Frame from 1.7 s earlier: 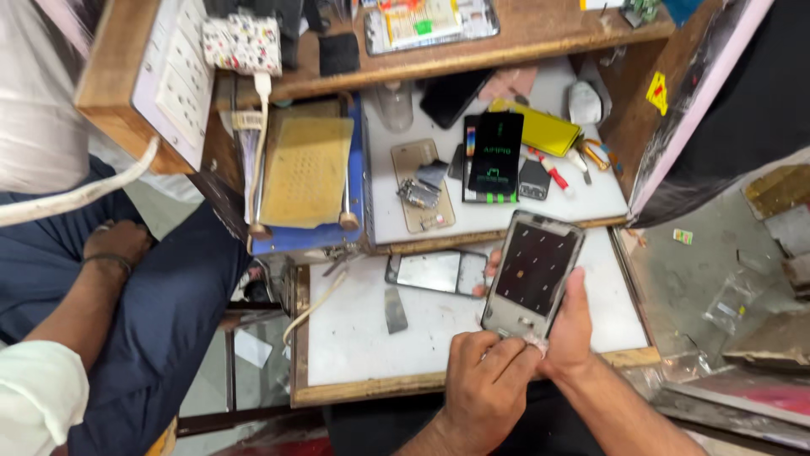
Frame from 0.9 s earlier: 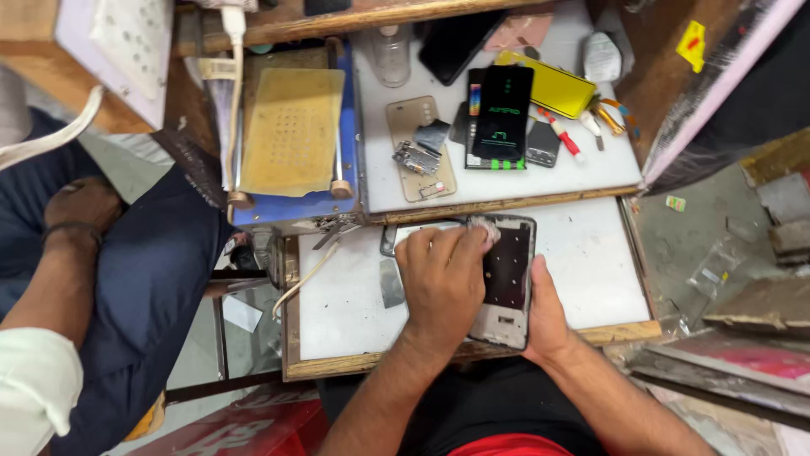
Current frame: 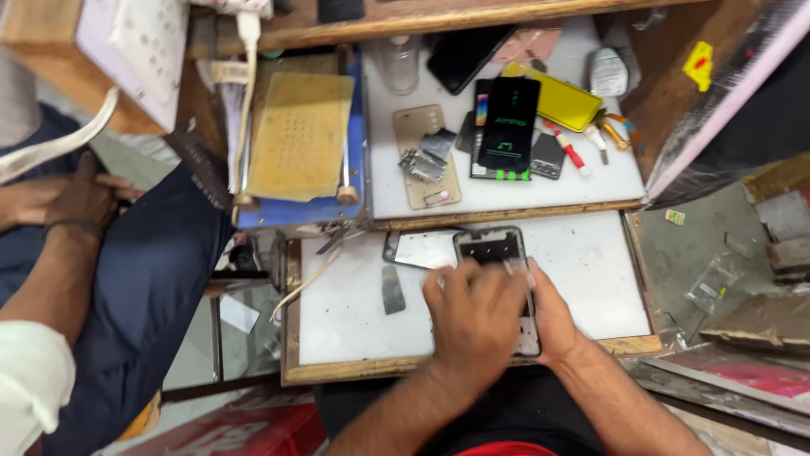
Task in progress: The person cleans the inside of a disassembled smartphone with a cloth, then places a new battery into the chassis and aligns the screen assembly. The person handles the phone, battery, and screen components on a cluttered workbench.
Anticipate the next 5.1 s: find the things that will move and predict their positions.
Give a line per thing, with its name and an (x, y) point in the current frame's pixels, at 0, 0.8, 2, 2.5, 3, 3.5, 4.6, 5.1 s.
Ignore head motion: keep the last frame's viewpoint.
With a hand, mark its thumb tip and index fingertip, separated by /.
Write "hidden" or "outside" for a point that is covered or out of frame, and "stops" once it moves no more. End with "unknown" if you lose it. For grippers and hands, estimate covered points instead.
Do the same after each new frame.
gray and black phone chassis: (501, 281) (517, 274) (563, 261) (581, 258) (581, 259) (581, 264) (606, 284) (588, 292)
pink patterned cloth: (516, 270) (506, 260) (459, 344) (485, 341) (549, 335) hidden (501, 357) (491, 349)
left hand: (522, 295)/(523, 280) (500, 252)/(501, 241) (450, 320)/(458, 313) (480, 330)/(472, 301) (527, 340)/(540, 319) (523, 337)/(532, 309) (507, 336)/(510, 326) (509, 338)/(506, 337)
right hand: (532, 259)/(480, 262) (549, 273)/(499, 255) (623, 271)/(549, 211) (643, 268)/(570, 209) (638, 278)/(573, 218) (639, 286)/(570, 234) (679, 303)/(594, 238) (652, 304)/(571, 247)

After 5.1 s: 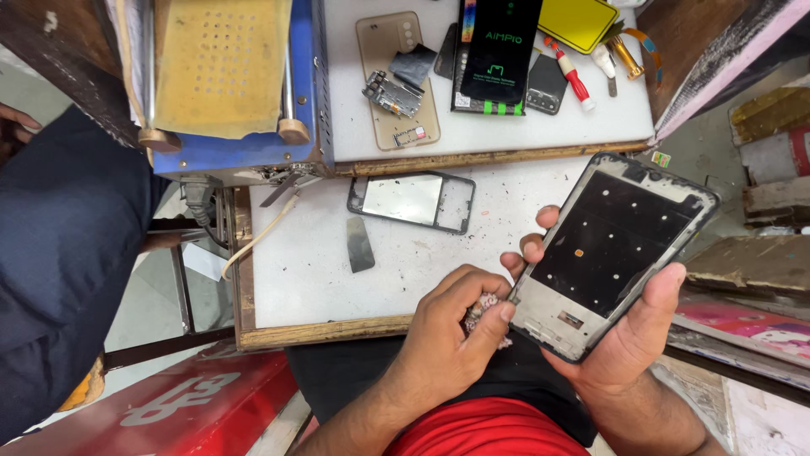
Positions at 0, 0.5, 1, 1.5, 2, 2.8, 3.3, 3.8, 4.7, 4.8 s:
gray and black phone chassis: (607, 256) (594, 264) (593, 256) (581, 261) (556, 273) (527, 255) (571, 231) (560, 225) (552, 280) (554, 281)
pink patterned cloth: (485, 318) (471, 314) (473, 304) (455, 274) (462, 258) (471, 236) (548, 329) (537, 323) (417, 349) (419, 349)
left hand: (506, 307)/(503, 303) (500, 306)/(495, 298) (495, 304)/(498, 287) (467, 283)/(465, 257) (449, 260)/(448, 251) (462, 251)/(469, 246) (525, 336)/(543, 327) (509, 328)/(523, 310) (397, 319)/(396, 308) (402, 320)/(400, 309)
right hand: (692, 276)/(588, 198) (675, 282)/(582, 201) (673, 271)/(580, 193) (658, 286)/(553, 205) (632, 288)/(550, 211) (609, 258)/(513, 205) (643, 237)/(554, 176) (646, 233)/(558, 171) (635, 242)/(525, 213) (636, 242)/(524, 216)

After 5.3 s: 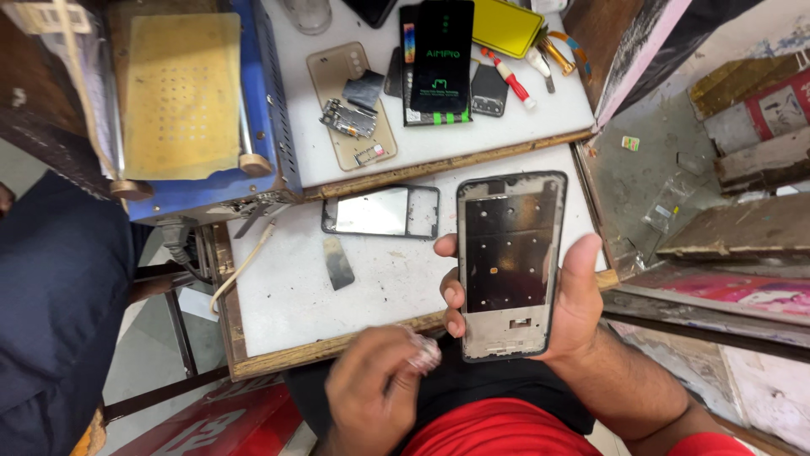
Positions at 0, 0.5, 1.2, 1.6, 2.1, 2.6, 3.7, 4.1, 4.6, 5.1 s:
gray and black phone chassis: (509, 266) (513, 258) (509, 243) (525, 244) (543, 238) (545, 251) (511, 269) (506, 329) (472, 284) (468, 282)
pink patterned cloth: (424, 353) (524, 348) hidden hidden (461, 360) (492, 324) (405, 358) (364, 325) (325, 291) (340, 340)
left hand: (422, 353)/(414, 344) (501, 351)/(509, 336) (483, 337)/(501, 313) (495, 335)/(507, 311) (463, 342)/(464, 343) (487, 336)/(492, 311) (395, 330)/(399, 322) (353, 314)/(348, 296) (272, 309)/(261, 295) (325, 327)/(313, 337)
right hand: (600, 234)/(468, 215) (587, 263)/(464, 221) (584, 257)/(476, 198) (586, 260)/(485, 208) (625, 227)/(527, 187) (607, 290)/(502, 216) (578, 232)/(482, 208) (569, 293)/(493, 252) (495, 238)/(446, 221) (489, 234)/(442, 227)

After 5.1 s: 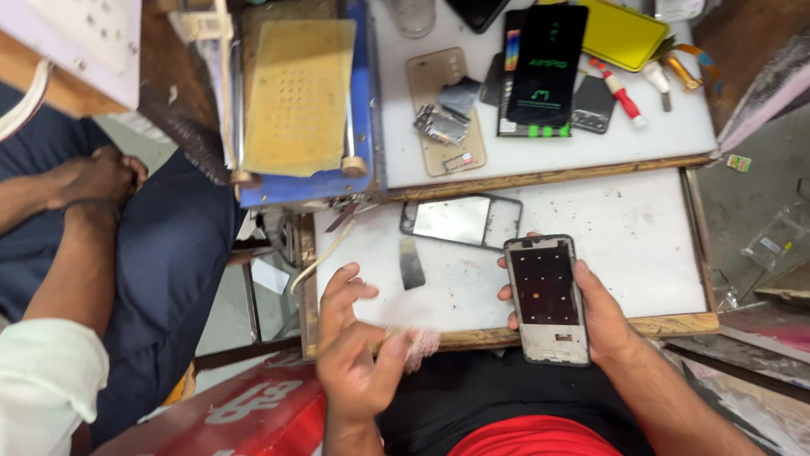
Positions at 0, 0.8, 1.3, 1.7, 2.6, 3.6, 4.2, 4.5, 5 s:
pink patterned cloth: (418, 342) (522, 250) (521, 252) (521, 261) stops
left hand: (404, 327)/(392, 334) (522, 258)/(530, 243) stops

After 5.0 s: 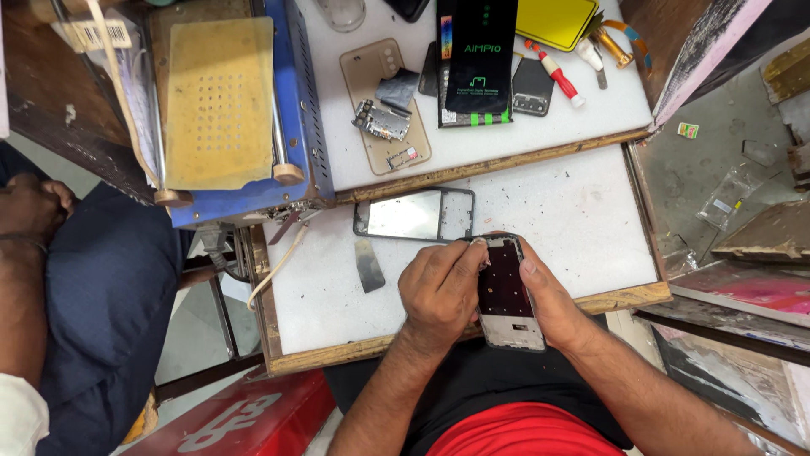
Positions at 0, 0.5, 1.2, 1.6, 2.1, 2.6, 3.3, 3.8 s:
gray and black phone chassis: (506, 291) (506, 293) (504, 295) (510, 290) (512, 294) (514, 294) (567, 258) (564, 272)
pink patterned cloth: (482, 251) (482, 252) (479, 254) (408, 257) (329, 261) stops
AiMPro replacement screen with blue backing: (481, 51) (481, 51) (481, 51) (481, 51) (481, 51) (481, 51) (518, 45) (480, 123)
left hand: (478, 250)/(479, 241) (474, 253)/(477, 241) (474, 255)/(474, 244) (347, 259)/(344, 241) (394, 300)/(383, 289) (406, 319)/(388, 298) (541, 99)/(504, 70) (489, 192)/(466, 139)
right hand: (528, 257)/(483, 244) (528, 256)/(484, 247) (525, 257)/(485, 244) (540, 240)/(476, 242) (546, 242)/(478, 243) (544, 242)/(481, 241) (602, 277)/(602, 208) (615, 283)/(605, 189)

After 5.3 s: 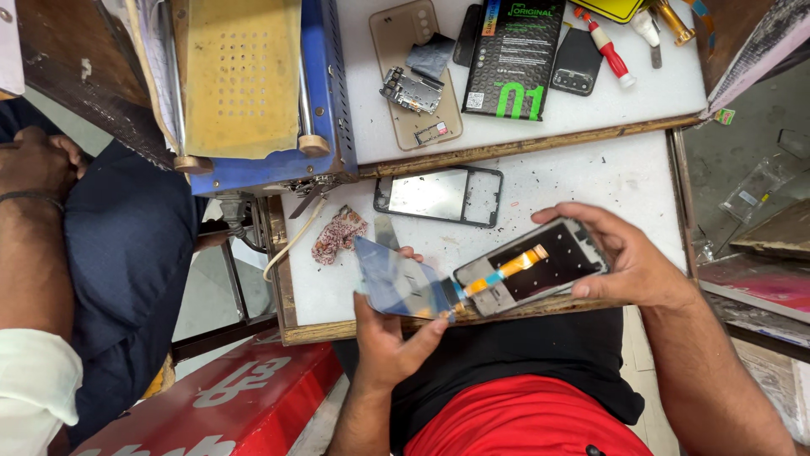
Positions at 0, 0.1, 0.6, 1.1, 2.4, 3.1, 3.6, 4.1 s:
gray and black phone chassis: (532, 266) (536, 261) (533, 270) (531, 254) (576, 287) (553, 316) (574, 300) (592, 296)
AiMPro replacement screen with blue backing: (402, 279) (380, 281) (362, 297) (357, 300) (511, 309) (396, 313) (538, 317) (546, 314)
left hand: (439, 324)/(385, 260) (413, 328)/(371, 255) (369, 350)/(378, 258) (369, 353)/(367, 260) (500, 360)/(496, 288) (434, 368)/(413, 272) (525, 363)/(523, 291) (533, 355)/(527, 289)
right hand: (577, 294)/(557, 214) (579, 283)/(559, 202) (565, 319)/(544, 209) (566, 302)/(551, 194) (598, 347)/(560, 223) (589, 376)/(565, 237) (579, 372)/(547, 243) (583, 359)/(556, 243)

